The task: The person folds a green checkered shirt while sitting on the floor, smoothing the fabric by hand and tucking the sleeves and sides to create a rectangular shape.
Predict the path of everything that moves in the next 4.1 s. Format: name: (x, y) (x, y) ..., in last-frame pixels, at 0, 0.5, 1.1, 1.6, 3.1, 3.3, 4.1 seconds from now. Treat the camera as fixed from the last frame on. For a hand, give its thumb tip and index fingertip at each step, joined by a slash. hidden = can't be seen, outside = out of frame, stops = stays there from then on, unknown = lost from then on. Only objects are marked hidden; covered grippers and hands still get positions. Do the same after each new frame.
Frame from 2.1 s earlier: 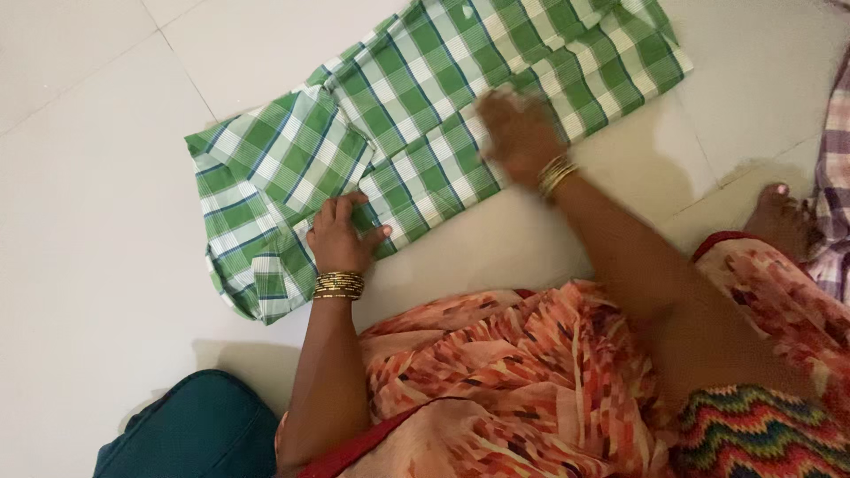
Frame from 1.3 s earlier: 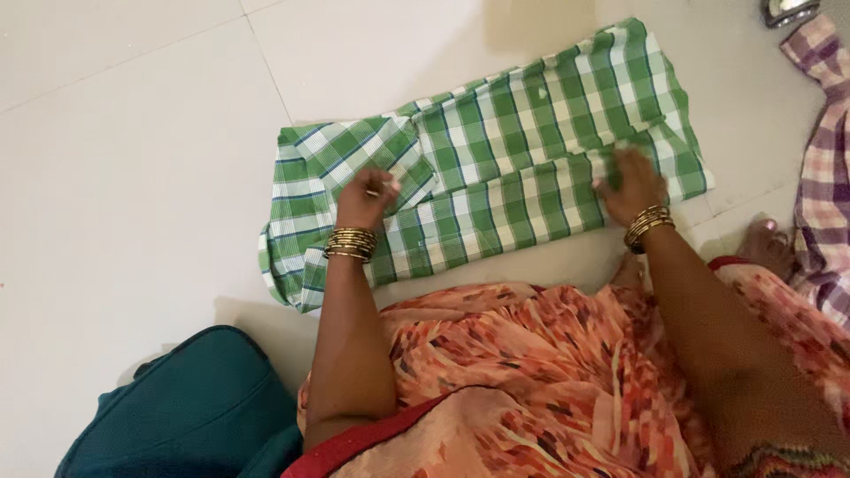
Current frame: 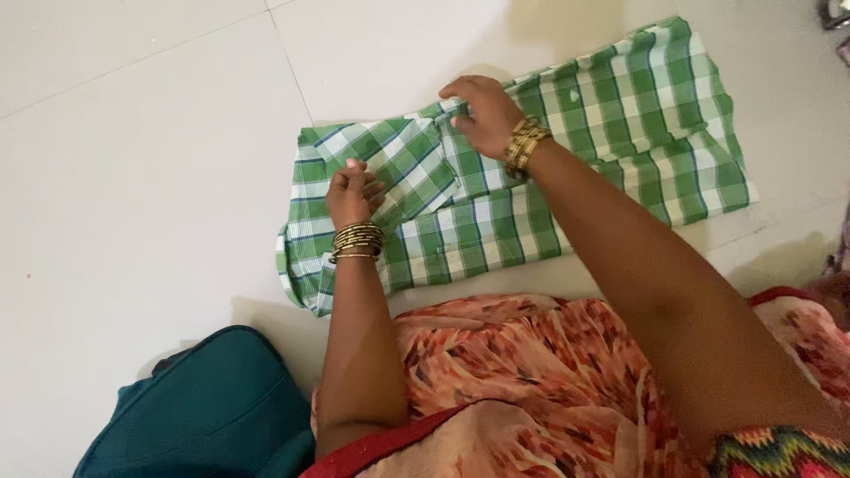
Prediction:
green checkered shirt: (511, 173) (514, 184) (509, 179) (506, 204) (509, 199) (510, 199) (519, 205)
left hand: (353, 162)/(364, 170) (348, 164)/(373, 176) (356, 163)/(377, 178) (361, 163)/(381, 186) (434, 202)/(437, 207) (432, 205)/(411, 191) (444, 249)/(414, 198)
right hand: (455, 121)/(443, 94) (442, 155)/(437, 152) (481, 115)/(466, 86) (475, 216)/(458, 209) (648, 146)/(674, 136) (649, 146)/(676, 137) (450, 200)/(444, 173)

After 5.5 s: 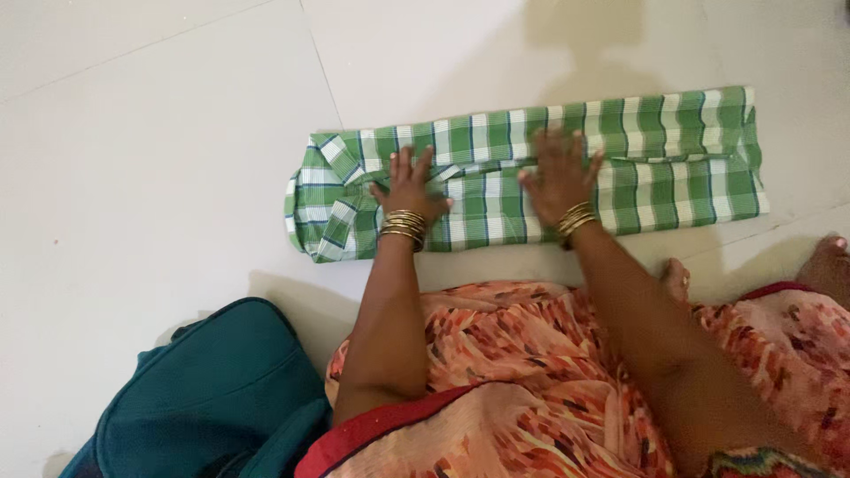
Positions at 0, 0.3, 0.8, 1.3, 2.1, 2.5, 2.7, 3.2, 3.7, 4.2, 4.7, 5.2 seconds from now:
green checkered shirt: (529, 175) (529, 175) (528, 157) (528, 158) (528, 159) (529, 159) (529, 159) (530, 158) (525, 161) (495, 167) stops
left hand: (451, 206)/(428, 148) (350, 183)/(300, 160) (354, 204)/(336, 202) (350, 199)/(339, 197) (347, 198)/(339, 201) (347, 202)/(340, 207) (347, 201)/(338, 205) (345, 223)/(324, 236) (333, 231)/(318, 235) (462, 198)/(437, 152) (466, 201)/(443, 162) (468, 200)/(444, 160)
right hand: (522, 172)/(543, 134) (515, 159)/(527, 123) (513, 148)/(526, 116) (512, 148)/(526, 116) (512, 148)/(526, 116) (511, 149)/(525, 116) (512, 149)/(526, 116) (513, 150)/(526, 117) (510, 150)/(523, 117) (474, 165)/(491, 131) (480, 179)/(491, 139) (600, 151)/(629, 116)

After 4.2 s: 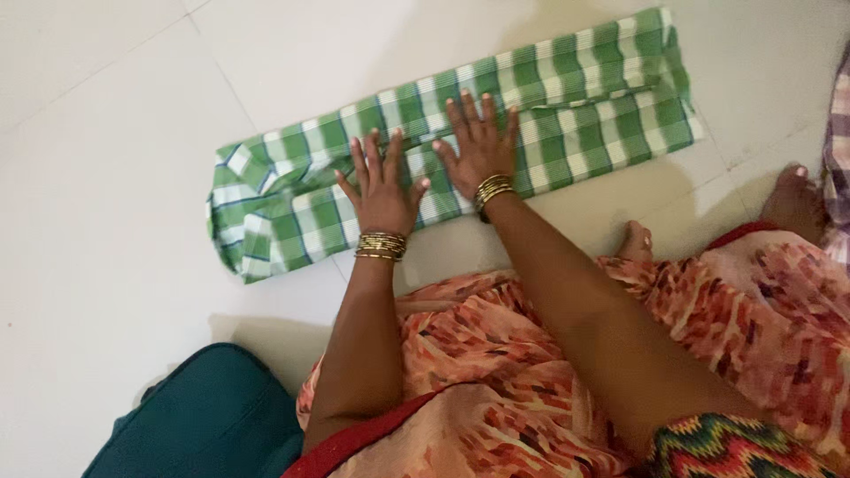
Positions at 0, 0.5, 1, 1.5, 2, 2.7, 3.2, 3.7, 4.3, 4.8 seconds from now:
green checkered shirt: (456, 146) (456, 146) (456, 146) (456, 146) (456, 146) (441, 149) (442, 170) (428, 191) (445, 167) (492, 158)
left hand: (427, 180)/(393, 133) (432, 183)/(402, 141) (434, 182)/(404, 139) (433, 179)/(404, 136) (428, 175)/(404, 137) (403, 180)/(397, 180) (435, 249)/(423, 248) (416, 228)/(402, 211) (434, 237)/(396, 154) (433, 206)/(411, 157)
right hand: (436, 142)/(453, 100) (444, 157)/(453, 111) (573, 113)/(605, 68) (598, 96)/(632, 60) (603, 69)/(632, 31) (508, 131)/(497, 121) (619, 276)/(645, 267) (580, 230)/(586, 199) (492, 202)/(499, 160) (655, 141)/(681, 118)

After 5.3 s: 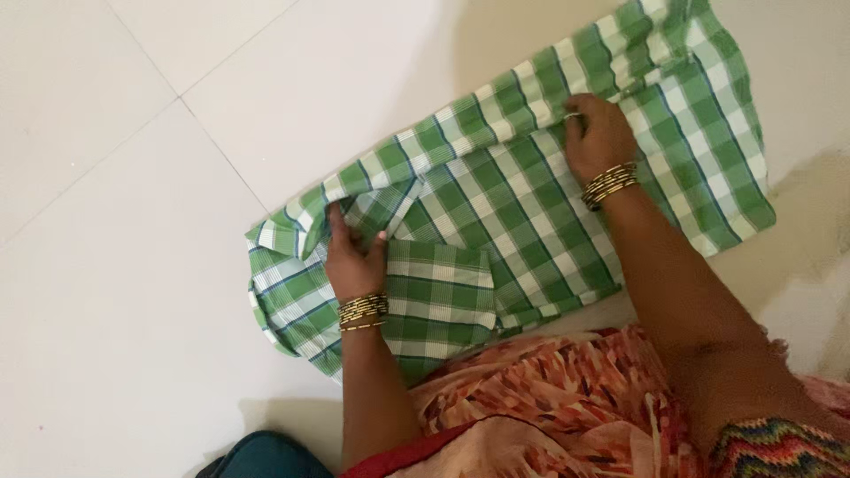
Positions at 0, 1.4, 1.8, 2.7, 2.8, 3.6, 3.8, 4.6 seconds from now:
green checkered shirt: (511, 199) hidden (476, 174) stops
left hand: (387, 234)/(331, 202) (391, 211)/(343, 186) (393, 213)/(347, 186) (389, 201)/(347, 176) (388, 202)/(345, 177) (444, 268)/(409, 212) (451, 266)/(412, 208) (448, 258)/(417, 215)

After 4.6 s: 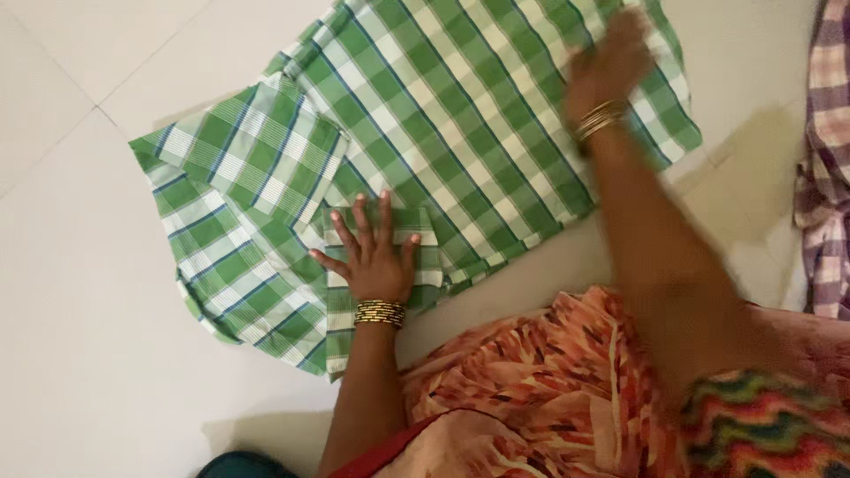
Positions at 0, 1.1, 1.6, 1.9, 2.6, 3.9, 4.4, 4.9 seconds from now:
green checkered shirt: (422, 153) (422, 153) (422, 153) (422, 153) (422, 153) (422, 153) (417, 132) (416, 133)
left hand: (420, 237)/(382, 198) (423, 257)/(394, 213) (342, 216)/(294, 195) (340, 214)/(296, 194) (345, 216)/(300, 194) (362, 235)/(339, 232) (358, 239)/(341, 211) (373, 245)/(356, 191)
right hand: (569, 54)/(616, 14) (598, 123)/(638, 83) (517, 131)/(552, 74) (356, 189)/(336, 136) outside (398, 97)/(397, 53) stops

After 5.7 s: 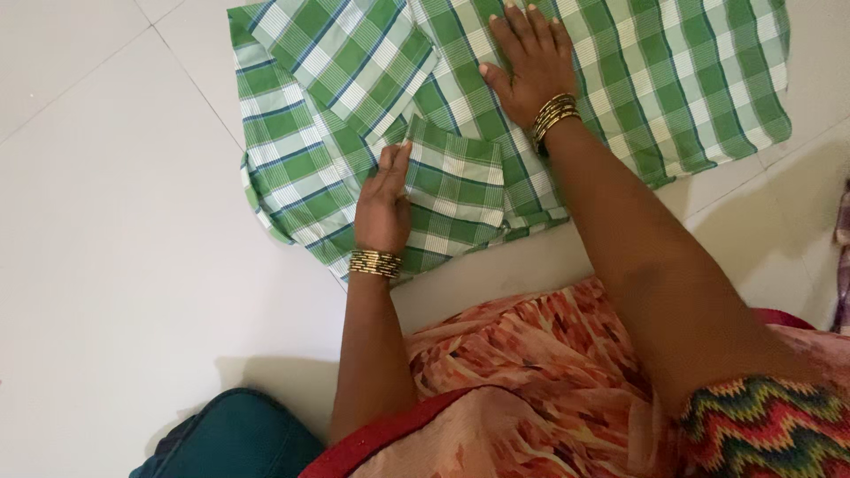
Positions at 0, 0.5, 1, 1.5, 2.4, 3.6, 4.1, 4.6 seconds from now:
left hand: (394, 199)/(407, 141) (392, 195)/(400, 140) (406, 201)/(389, 145) (428, 214)/(411, 155) (429, 216)/(410, 154) (438, 211)/(411, 154) (441, 212)/(413, 152) (457, 223)/(413, 152)
right hand: (484, 64)/(497, 17) (484, 68)/(496, 21) (484, 74)/(496, 26) (484, 86)/(496, 38) (484, 88)/(496, 40) (481, 87)/(492, 41) (413, 146)/(414, 129) (412, 118)/(416, 113)

